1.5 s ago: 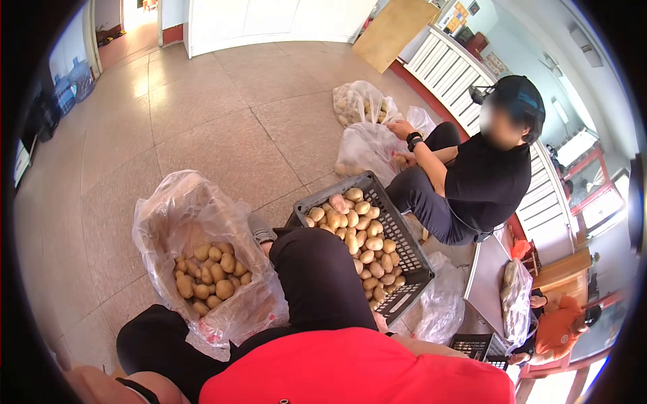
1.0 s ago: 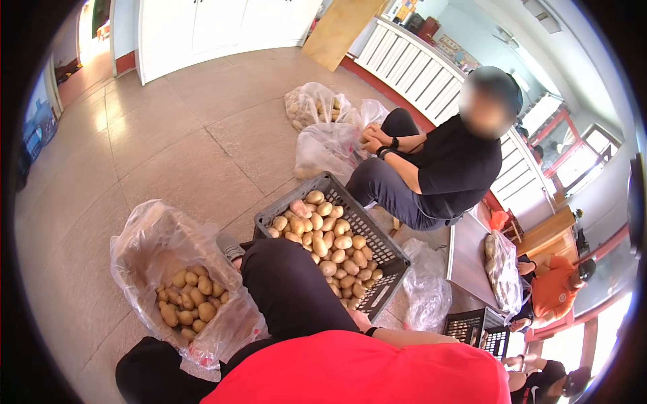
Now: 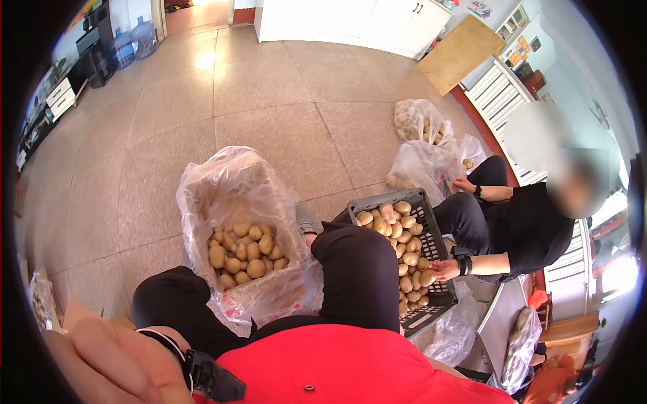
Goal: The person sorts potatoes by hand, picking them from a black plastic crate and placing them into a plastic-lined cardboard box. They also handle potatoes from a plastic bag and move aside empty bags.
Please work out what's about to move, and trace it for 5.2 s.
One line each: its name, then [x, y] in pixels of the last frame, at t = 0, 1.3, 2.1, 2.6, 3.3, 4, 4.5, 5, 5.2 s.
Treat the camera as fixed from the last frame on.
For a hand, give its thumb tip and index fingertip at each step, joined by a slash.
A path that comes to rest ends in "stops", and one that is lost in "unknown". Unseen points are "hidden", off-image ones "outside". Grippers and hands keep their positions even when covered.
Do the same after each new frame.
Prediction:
oval tan potato: hidden hidden hidden [427, 277] [419, 280] [386, 212] [295, 199] [236, 244] [236, 243]
left hand: [73, 332]/[84, 325] [288, 200]/[276, 215] [287, 267]/[275, 267] [278, 268]/[270, 267] [288, 247]/[280, 248] [375, 210]/[375, 181] [300, 205]/[300, 195] [242, 254]/[240, 249] [241, 253]/[240, 249]

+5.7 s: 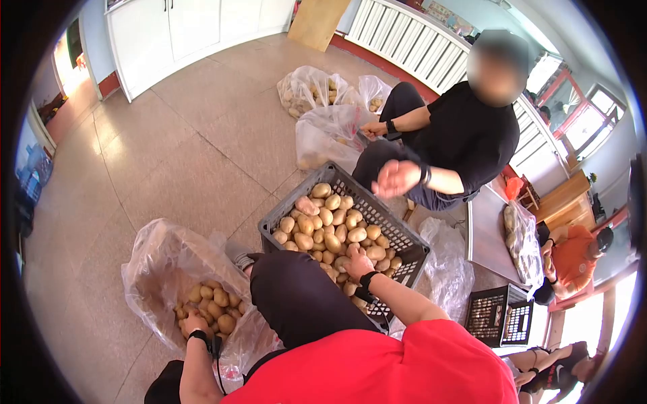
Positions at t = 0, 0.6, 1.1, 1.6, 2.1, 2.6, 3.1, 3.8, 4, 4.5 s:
small brown potato: hidden hidden hidden [353, 268] [253, 227] [205, 283] [187, 312] [186, 311] [188, 311] hidden
left hand: [198, 318]/[198, 314] [197, 317]/[194, 312] [202, 320]/[196, 318] [207, 289]/[206, 291] [267, 240]/[249, 205] [217, 287]/[204, 277] [212, 326]/[201, 315] [201, 322]/[197, 317] [204, 320]/[199, 315] [204, 310]/[197, 310]
right hand: [346, 265]/[352, 247] [347, 278]/[349, 258] [351, 278]/[357, 270] [351, 270]/[350, 270] [259, 218]/[253, 224] [310, 238]/[313, 232] [352, 297]/[356, 289] [348, 291]/[350, 290] [349, 291]/[351, 288] [345, 296]/[346, 289]

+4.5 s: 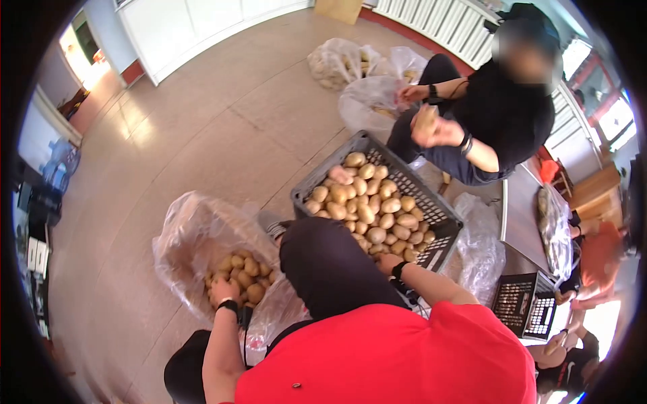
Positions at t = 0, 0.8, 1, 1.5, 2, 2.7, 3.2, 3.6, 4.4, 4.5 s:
round yellow-brown potato: hidden [353, 207] [302, 184] [228, 233] [223, 286] hidden hidden hidden hidden hidden
left hand: [232, 280]/[226, 280] [247, 228]/[245, 221] [275, 206]/[268, 184] [238, 231]/[232, 226] [234, 291]/[229, 288] [215, 283]/[209, 280] [225, 276]/[221, 269] [243, 279]/[239, 275] [279, 281]/[274, 286] [282, 283]/[276, 284]
right hand: [376, 268]/[378, 261] [352, 218]/[350, 206] [299, 196]/[297, 188] [328, 200]/[327, 195] [396, 296]/[394, 285] [418, 298]/[415, 288] [422, 296]/[419, 287] [402, 293]/[399, 284] [397, 291]/[397, 288] [395, 292]/[397, 287]

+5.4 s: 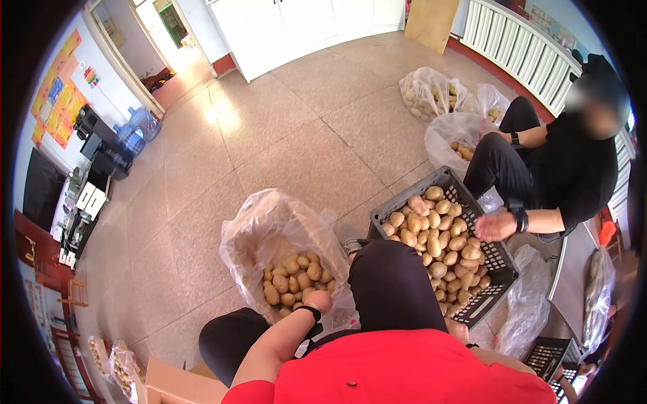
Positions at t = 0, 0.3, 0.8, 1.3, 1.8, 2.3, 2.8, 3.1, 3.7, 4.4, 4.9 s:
oblong pale yellow potato: hidden hidden hidden hidden hidden [471, 243] [447, 230] [373, 211] [303, 269] [303, 273] hidden
left hand: [330, 301]/[327, 300] [333, 304]/[332, 304] [341, 308]/[334, 301] [330, 287]/[322, 285] [318, 293]/[316, 291] [321, 290]/[315, 292] [333, 235]/[335, 231] [363, 205]/[370, 198] [307, 263]/[309, 265] [318, 286]/[309, 276] [313, 273]/[306, 273]
right hand: [442, 327]/[444, 324] [441, 329]/[442, 324] [443, 329]/[443, 326] [453, 293]/[460, 286] [467, 267]/[473, 249] [459, 259]/[468, 243] [442, 241]/[448, 232] [380, 222]/[375, 203] [450, 265]/[457, 255] [467, 270]/[465, 255] [464, 270]/[470, 259]

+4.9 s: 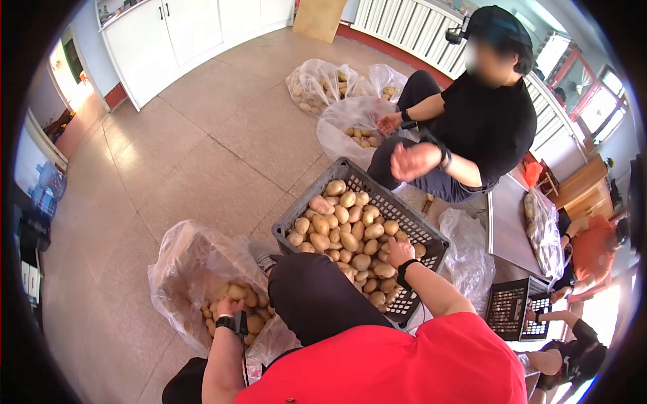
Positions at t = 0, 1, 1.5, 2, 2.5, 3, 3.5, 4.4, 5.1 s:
large oblong tan potato: hidden [256, 215] [230, 293] [243, 308] [227, 300] [222, 289] [207, 279] stops
left hand: [241, 300]/[234, 302] [256, 239]/[251, 219] [223, 289]/[233, 291] [236, 306]/[239, 307] [217, 297]/[224, 301] [215, 292]/[211, 289] [233, 295]/[231, 292] [249, 327]/[242, 326] [252, 325]/[246, 320]
right hand: [389, 255]/[392, 242] [265, 221]/[268, 226] [367, 281]/[368, 280] [394, 313]/[390, 305] [387, 308]/[381, 299] [378, 302]/[371, 293] [389, 316]/[382, 306] [381, 322]/[385, 313] [402, 247]/[413, 240]

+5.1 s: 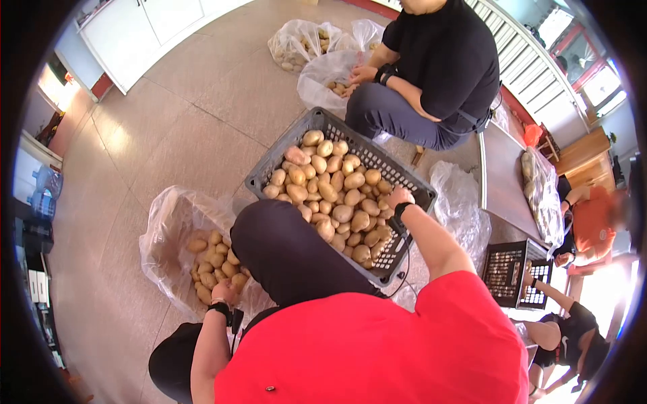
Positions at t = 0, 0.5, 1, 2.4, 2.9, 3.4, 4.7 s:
plump golden potato: hidden hidden hidden hidden [373, 206] [352, 184] [241, 274]
left hand: [234, 284]/[229, 279] [237, 285]/[231, 281] [241, 283]/[235, 279] [242, 285]/[239, 280] [241, 280]/[237, 277] [209, 246]/[211, 241] [243, 275]/[240, 269]
right hand: [385, 197]/[397, 190] [382, 202]/[394, 198] [373, 200]/[386, 199] [378, 203]/[383, 203] [373, 203]/[378, 205] [349, 191]/[349, 188] [366, 249]/[373, 241]

